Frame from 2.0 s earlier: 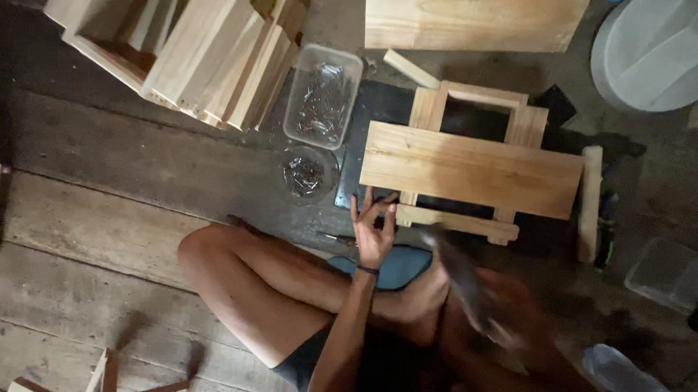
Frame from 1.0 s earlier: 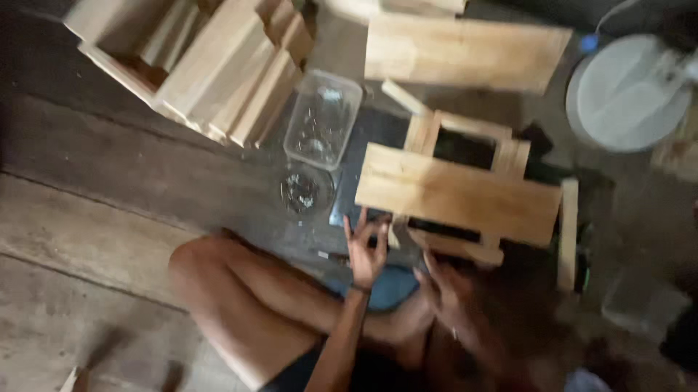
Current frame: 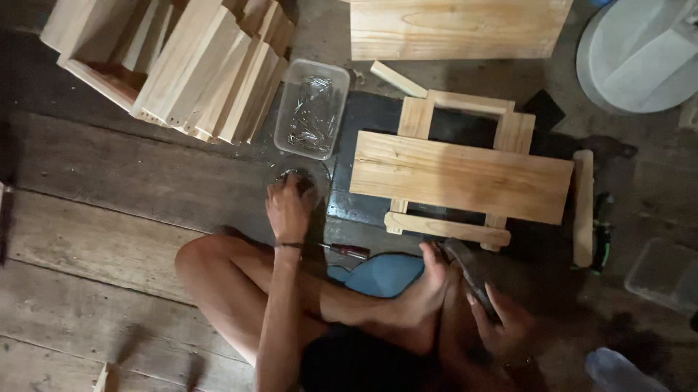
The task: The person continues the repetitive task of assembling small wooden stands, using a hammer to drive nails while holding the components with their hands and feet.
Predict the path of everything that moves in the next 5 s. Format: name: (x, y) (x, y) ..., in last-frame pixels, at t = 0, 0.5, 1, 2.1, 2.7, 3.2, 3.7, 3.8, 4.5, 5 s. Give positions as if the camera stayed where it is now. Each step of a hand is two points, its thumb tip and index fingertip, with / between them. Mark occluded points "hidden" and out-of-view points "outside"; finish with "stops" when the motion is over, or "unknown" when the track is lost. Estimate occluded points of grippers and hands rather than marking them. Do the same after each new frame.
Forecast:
dark metal bar hammer: (473, 279) (468, 284) (462, 286) (455, 295) (423, 254) (452, 267) (416, 248) (431, 262) (434, 258) (446, 269)
left hand: (306, 194)/(298, 180) (298, 188)/(301, 191) (304, 193)/(301, 184) (388, 224)/(395, 224) (384, 228)/(395, 222) (392, 235)/(384, 215) (393, 237)/(388, 219) (391, 240)/(387, 223) (389, 235)/(369, 206) (390, 238)/(381, 211)
right hand: (473, 302)/(486, 286) (468, 308)/(479, 294) (463, 313)/(474, 300) (458, 317)/(466, 294) (430, 286)/(437, 264) (455, 301)/(467, 286) (430, 283)/(431, 265) (437, 283)/(446, 265) (433, 284)/(443, 273) (449, 294)/(464, 284)

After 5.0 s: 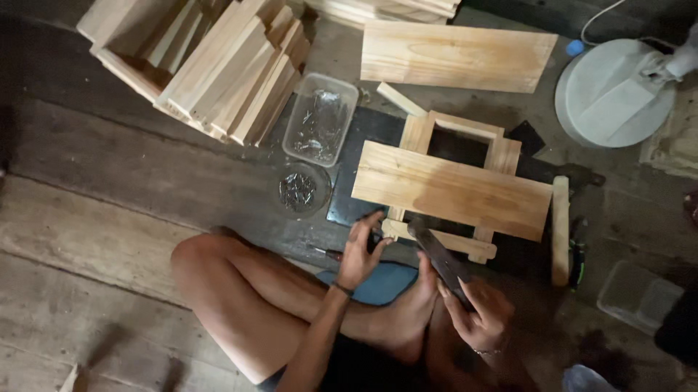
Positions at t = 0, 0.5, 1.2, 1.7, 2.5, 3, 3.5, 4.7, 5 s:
dark metal bar hammer: (443, 265) (444, 271) (429, 245) (490, 305) (500, 346) (504, 343) (505, 347) (497, 346) (509, 347)
left hand: (389, 238)/(382, 213) (383, 233)/(383, 220) (385, 240)/(382, 217) (307, 195)/(304, 178) (307, 184)/(306, 185) (306, 179)/(306, 183) (315, 191)/(313, 181) (515, 244)/(513, 247) (502, 244)/(504, 248)
right hand: (444, 289)/(459, 278) (445, 295)/(455, 278) (431, 280)/(440, 260) (504, 329)/(499, 325) (448, 284)/(455, 274) (451, 285)/(456, 276) (452, 284)/(458, 276) (487, 353)/(505, 342) (499, 355)/(517, 343)

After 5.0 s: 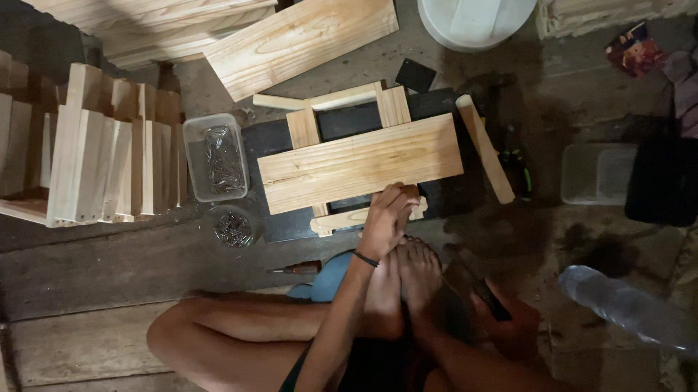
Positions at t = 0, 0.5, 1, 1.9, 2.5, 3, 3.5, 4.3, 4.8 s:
dark metal bar hammer: (482, 289) (478, 283) (480, 287) (499, 288) (500, 286) (496, 288) (493, 287) (466, 270) (477, 260)
left hand: (412, 202)/(417, 204) (414, 205)/(417, 206) (370, 231)/(417, 207) (393, 238)/(384, 235) (436, 249)/(435, 245) (408, 218)/(411, 210) (414, 201)/(418, 203) (412, 208)/(417, 202) (402, 210)/(404, 198)
right hand: (475, 300)/(488, 282) (474, 297)/(485, 277) (473, 297)/(484, 277) (486, 290)/(502, 272) (487, 289)/(502, 271) (483, 291)/(497, 274) (481, 292)/(494, 274) (454, 270)/(468, 257) (445, 277)/(447, 259)

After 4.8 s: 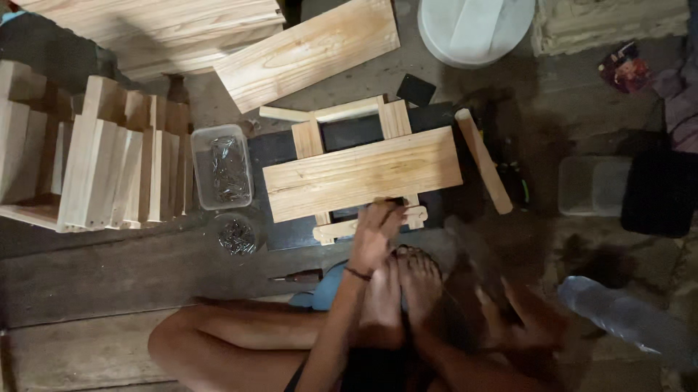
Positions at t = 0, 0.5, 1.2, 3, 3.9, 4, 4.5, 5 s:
dark metal bar hammer: (480, 267) (497, 289) (442, 241) hidden hidden hidden hidden hidden
wooden stand assembly: (362, 172) (362, 172) (362, 172) (360, 171) (333, 184) (349, 185) (347, 171) (359, 171)
left hand: (406, 216)/(408, 205) (396, 217)/(395, 217) (395, 218)/(394, 221) (401, 233)/(396, 204) (314, 228)/(312, 218) (339, 229)/(335, 218) (342, 259)/(355, 240) (348, 193)/(347, 175)
right hand: (448, 283)/(450, 266) (418, 266)/(423, 252) (418, 265)/(422, 246) (482, 274)/(485, 256) (413, 201)/(418, 177) (415, 203)/(425, 179) (356, 67)/(361, 33) (319, 51)/(314, 16)

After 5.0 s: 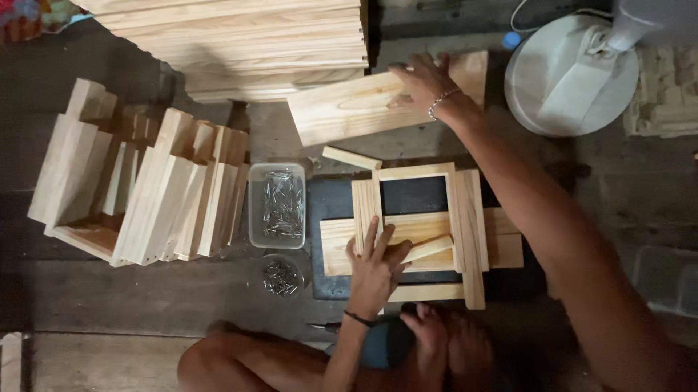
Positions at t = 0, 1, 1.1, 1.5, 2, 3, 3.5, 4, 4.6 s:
wide wooden plank: (389, 99) (431, 252) (439, 261) (439, 261) (425, 251) (431, 254) (433, 252) stops
left hand: (408, 262)/(411, 244) (341, 283)/(324, 276) (340, 289)/(321, 277) (329, 258)/(327, 254) (327, 249)/(322, 237) (339, 246)/(334, 236) (334, 241)/(333, 234) (335, 237)/(333, 226) (333, 234)/(333, 224)
right hand: (393, 107)/(392, 71) (447, 279)/(446, 280) (472, 285)/(459, 281) (463, 226)/(452, 208) (525, 261)/(537, 236) (513, 262)/(528, 235) (517, 266)/(532, 241) (520, 270)/(537, 243) (524, 273)/(538, 245)

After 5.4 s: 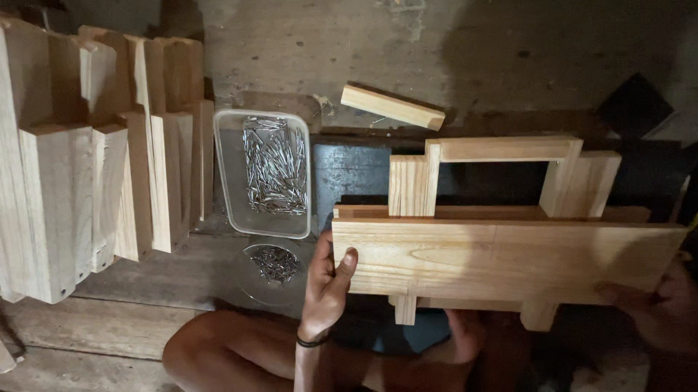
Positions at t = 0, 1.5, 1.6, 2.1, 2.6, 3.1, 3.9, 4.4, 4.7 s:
wide wooden plank: (502, 261) (491, 261) (491, 261) (488, 261) (484, 260) (489, 259) (484, 257) (489, 259) (490, 261)
left hand: (351, 254)/(354, 232) (362, 264)/(348, 233) (363, 265)/(349, 234) (361, 263)/(347, 235) (360, 264)/(345, 235) (361, 263)/(347, 235) (366, 266)/(348, 233) (370, 270)/(350, 233) (374, 271)/(356, 231)
right hand: (603, 289)/(621, 262) (611, 280)/(620, 253) (609, 277)/(616, 255) (608, 275)/(615, 251) (601, 279)/(614, 250) (602, 276)/(611, 259) (595, 272)/(597, 249) (601, 277)/(601, 249) (600, 275)/(600, 249)

